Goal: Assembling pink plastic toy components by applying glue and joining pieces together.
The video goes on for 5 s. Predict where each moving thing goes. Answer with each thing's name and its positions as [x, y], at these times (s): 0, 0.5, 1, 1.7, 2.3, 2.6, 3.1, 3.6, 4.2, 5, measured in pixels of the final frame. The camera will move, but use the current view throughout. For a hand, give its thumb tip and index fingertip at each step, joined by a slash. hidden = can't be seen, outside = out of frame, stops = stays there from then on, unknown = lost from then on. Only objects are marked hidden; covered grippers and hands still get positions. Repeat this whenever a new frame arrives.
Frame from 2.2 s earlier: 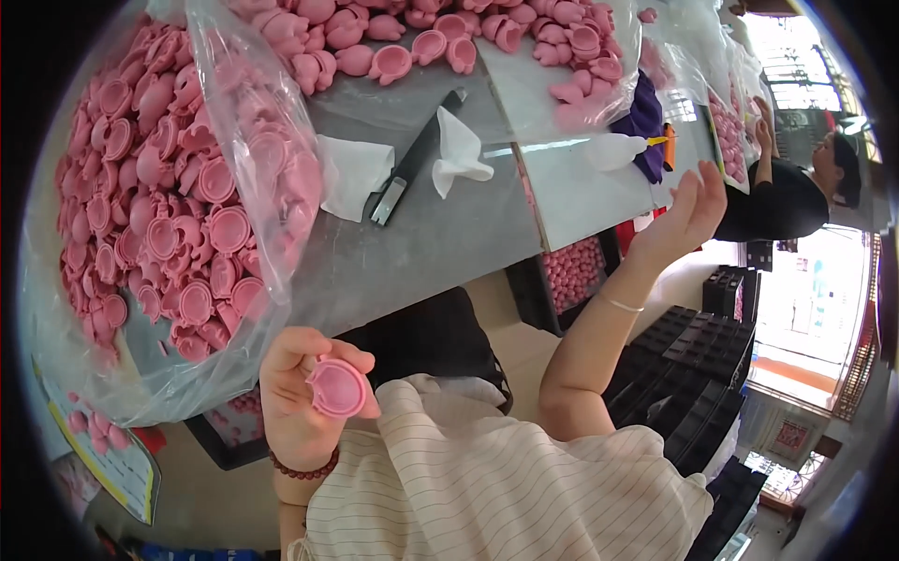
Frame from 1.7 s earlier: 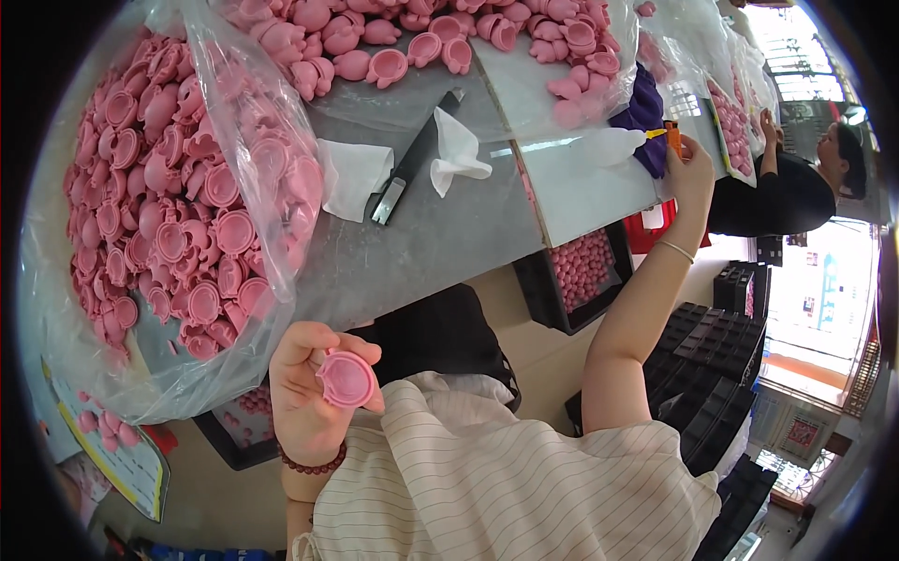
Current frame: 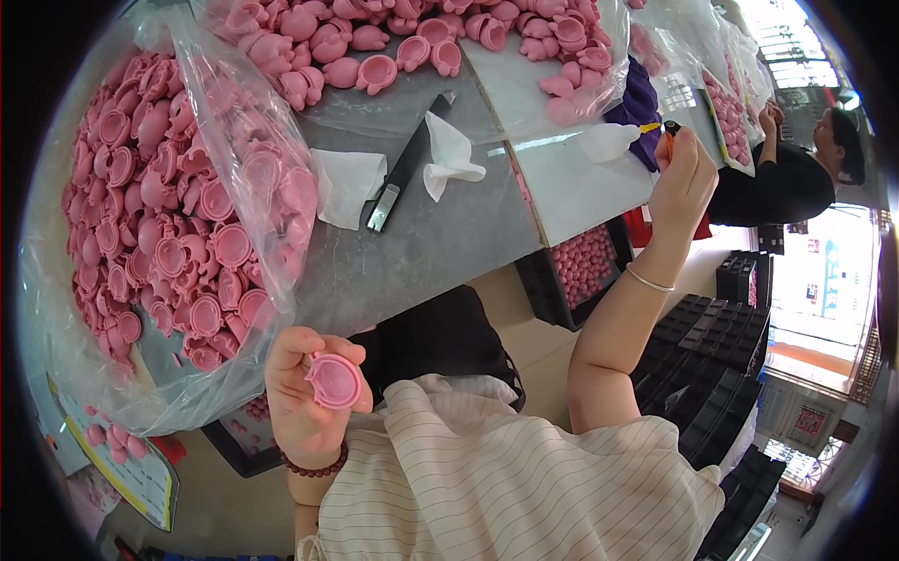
white glue bottle with yellow nozzle: [610, 140] [610, 140] [610, 140] [615, 139] [454, 189] [574, 175] [564, 182] [540, 367] [516, 388] [504, 372]
pink half shell with rim: [334, 380] [334, 377] [342, 382] [343, 388] [339, 390] [338, 390] [340, 391] [376, 353] stops
left hand: [310, 418]/[315, 330] [310, 415]/[315, 327] [321, 421]/[325, 334] [319, 428]/[324, 339] [314, 433]/[322, 343] [314, 434]/[321, 344] [323, 437]/[317, 347] [389, 392]/[342, 328] [391, 396]/[352, 331] [393, 395]/[353, 336]
right hand: [689, 132]/[668, 152] [691, 131]/[668, 150] [709, 139]/[672, 117] [612, 137]/[603, 111] [433, 178]/[445, 146] [597, 152]/[573, 135] [585, 157]/[562, 143] [659, 391]/[548, 303] [589, 461]/[484, 346] [583, 447]/[481, 321]

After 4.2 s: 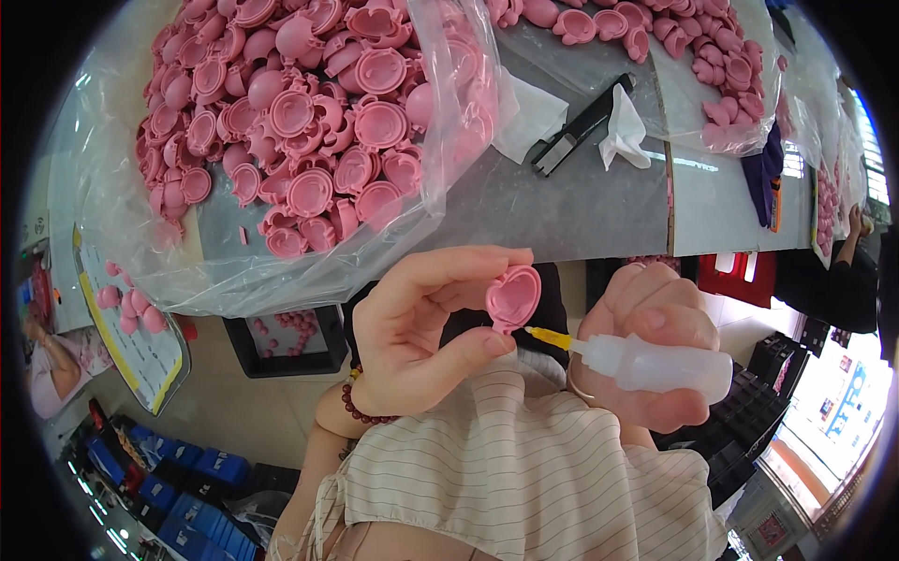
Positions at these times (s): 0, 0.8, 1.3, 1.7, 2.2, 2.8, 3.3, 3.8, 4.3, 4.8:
white glue bottle with yellow nozzle: [660, 367] [664, 348] [752, 194] [739, 191] stops
pink half shell with rim: [514, 297] [515, 297] [490, 312] [491, 317] [478, 323] [492, 320] [511, 306] [517, 310] [557, 320] [545, 341]
pink domed toy half: hidden hidden hidden hidden [727, 108] [640, 200] [630, 271] [537, 310] [570, 331] [558, 349]
left hand: [503, 342]/[497, 260] [506, 341]/[499, 265] [458, 348]/[481, 251] [454, 368]/[489, 251] [476, 377]/[467, 265] [453, 367]/[487, 256] [497, 351]/[496, 259] [513, 347]/[514, 264] [523, 382]/[516, 251] [543, 373]/[556, 275]
right hand: [682, 458]/[644, 319] [687, 442]/[651, 294] [745, 191]/[772, 196] [725, 125]/[739, 102] [730, 114]/[727, 88] [653, 220]/[653, 184] [601, 278]/[631, 241] [524, 332]/[553, 310] [524, 341]/[556, 301] [532, 370]/[540, 325]

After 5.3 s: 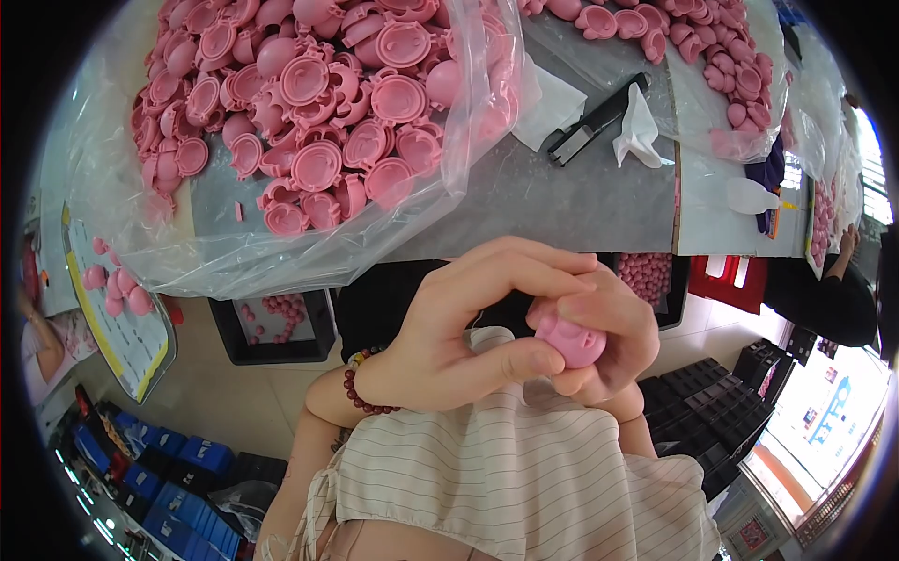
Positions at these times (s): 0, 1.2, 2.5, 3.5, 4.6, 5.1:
white glue bottle with yellow nozzle: [749, 198] [783, 255] [622, 330] [661, 396] [704, 374] [754, 203]
pink half shell with rim: [566, 337] [106, 296] hidden hidden hidden hidden
pink domed toy half: [580, 345] [108, 291] hidden hidden hidden hidden
pink half shell with rim: hidden hidden [517, 300] [523, 289] [523, 289] [486, 315]
left hand: [558, 376]/[571, 287] [118, 292]/[98, 291] [509, 330]/[514, 262] [505, 336]/[506, 237] [513, 330]/[515, 253] [430, 348]/[501, 249]
right hand: [542, 386]/[566, 314] [789, 246]/[790, 219] [588, 364]/[560, 299] [647, 499]/[626, 335] [700, 464]/[721, 326] [745, 204]/[768, 210]

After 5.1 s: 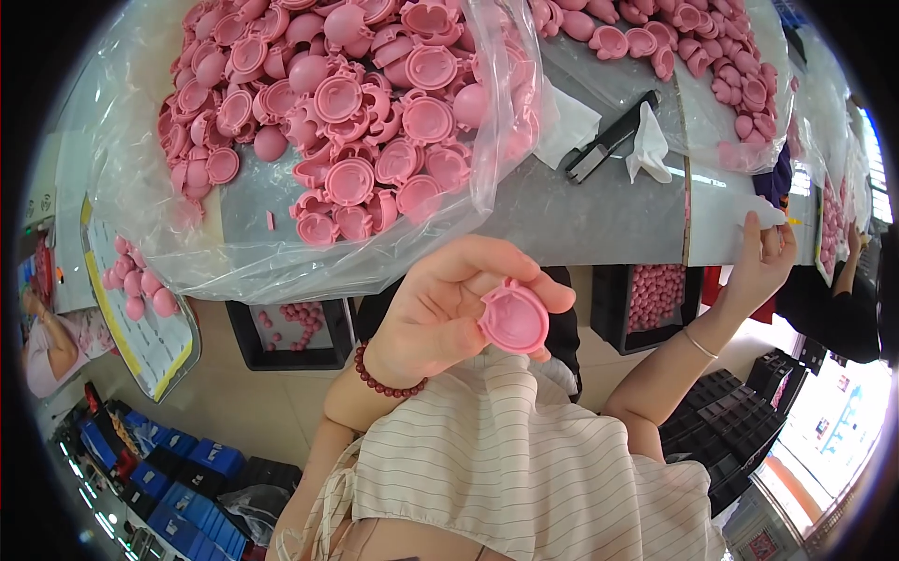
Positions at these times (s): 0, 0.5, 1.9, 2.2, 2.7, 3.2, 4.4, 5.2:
white glue bottle with yellow nozzle: [761, 213] [757, 214] [757, 214] [757, 214] [757, 214] [757, 214] [745, 198] [763, 213]
pink half shell with rim: [514, 318] [475, 355] [547, 323] [550, 315] [583, 324] [585, 346] [190, 316] hidden
pink domed toy half: hidden [660, 53] [575, 317] [570, 315] [594, 333] [597, 351] [199, 316] hidden
left hand: [463, 347]/[527, 259] [412, 350]/[496, 290] [533, 351]/[556, 274] [544, 345]/[561, 268] [569, 375]/[573, 286] [572, 388]/[580, 277] [186, 311]/[168, 269] outside
right hand: [753, 214]/[776, 220] [664, 80]/[662, 54] [575, 340]/[598, 322] [567, 342]/[591, 327] [554, 326]/[589, 315] [564, 381]/[577, 324] [747, 184]/[751, 165] [760, 204]/[760, 193]

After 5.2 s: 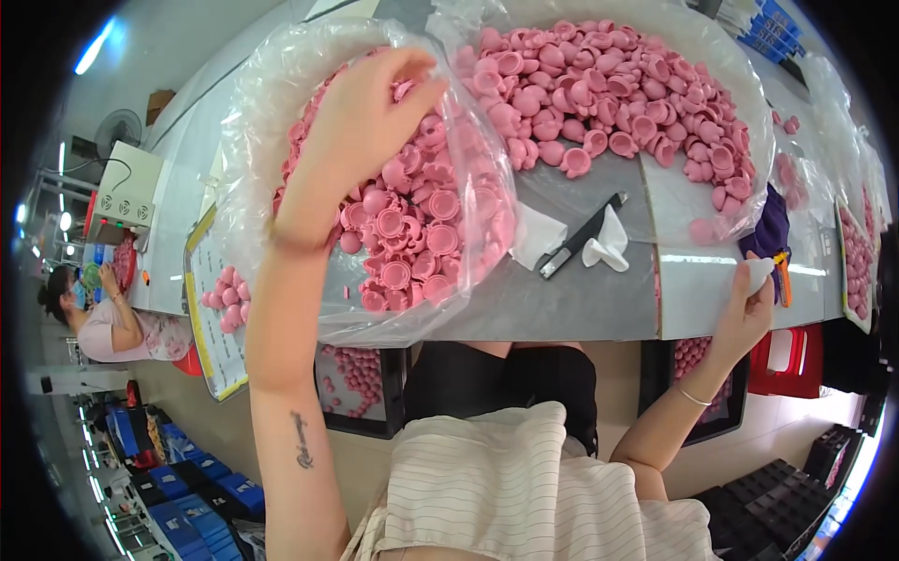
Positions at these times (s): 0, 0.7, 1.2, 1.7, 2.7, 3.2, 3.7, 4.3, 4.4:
white glue bottle with yellow nozzle: [756, 275] [746, 277] [666, 293] [653, 239] [620, 305] [530, 347] [582, 375] [560, 399] [562, 398]
clear plastic bag of pink domed halves: [618, 98] [671, 110] [608, 169] stops
pink half shell with rim: hidden hidden hidden hidden [403, 266] [509, 347] [514, 349] stops
left hand: [440, 83]/[427, 64] outside [487, 45]/[452, 22] [397, 256]/[381, 228] [402, 281]/[391, 269] [501, 369]/[512, 308] [502, 381]/[509, 317] [505, 388]/[508, 326] [505, 388]/[508, 327]
right hand: [746, 265]/[749, 256] [734, 268]/[736, 261] [657, 296]/[653, 279] [647, 250]/[649, 229] [689, 325]/[661, 285] [579, 399]/[554, 347] [619, 466]/[630, 359] [566, 485]/[558, 370] [574, 486]/[562, 369]

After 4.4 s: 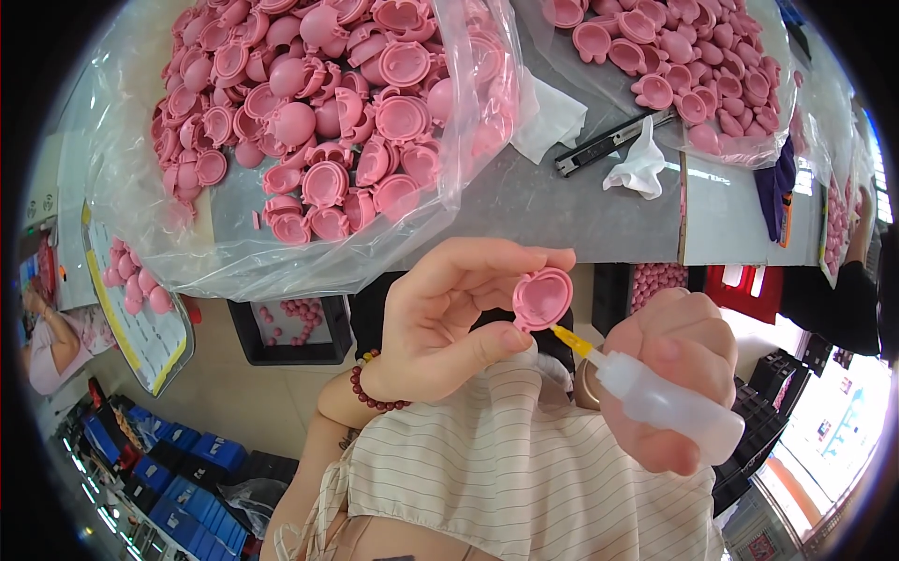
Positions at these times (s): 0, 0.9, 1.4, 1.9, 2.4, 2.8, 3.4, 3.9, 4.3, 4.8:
white glue bottle with yellow nozzle: [671, 404] [664, 377] [770, 207] [760, 198] [760, 198] [760, 198] [760, 198] [760, 198] [760, 198] [772, 202]
pink half shell with rim: [542, 297] [533, 291] [500, 306] [516, 289] [522, 285] [525, 289] [541, 289] [529, 286] [519, 305] [482, 321]
pink domed toy half: hidden hidden [706, 139] [701, 135] [606, 229] [605, 225] [562, 288] [535, 299] [532, 314] [501, 330]
left hand: [533, 353]/[526, 253] [524, 324]/[522, 260] [478, 352]/[477, 255] [502, 333]/[499, 245] [520, 348]/[502, 238] [516, 331]/[517, 240] [536, 320]/[540, 253] [539, 364]/[539, 251] [534, 375]/[526, 283] [462, 393]/[500, 287]
right hand: [660, 501]/[644, 340] [643, 464]/[648, 327] [766, 205]/[790, 208] [705, 137]/[728, 118] [597, 235]/[626, 206] [629, 248]/[616, 220] [544, 326]/[571, 250] [544, 306]/[566, 296] [722, 277]/[736, 276] [766, 187]/[769, 185]

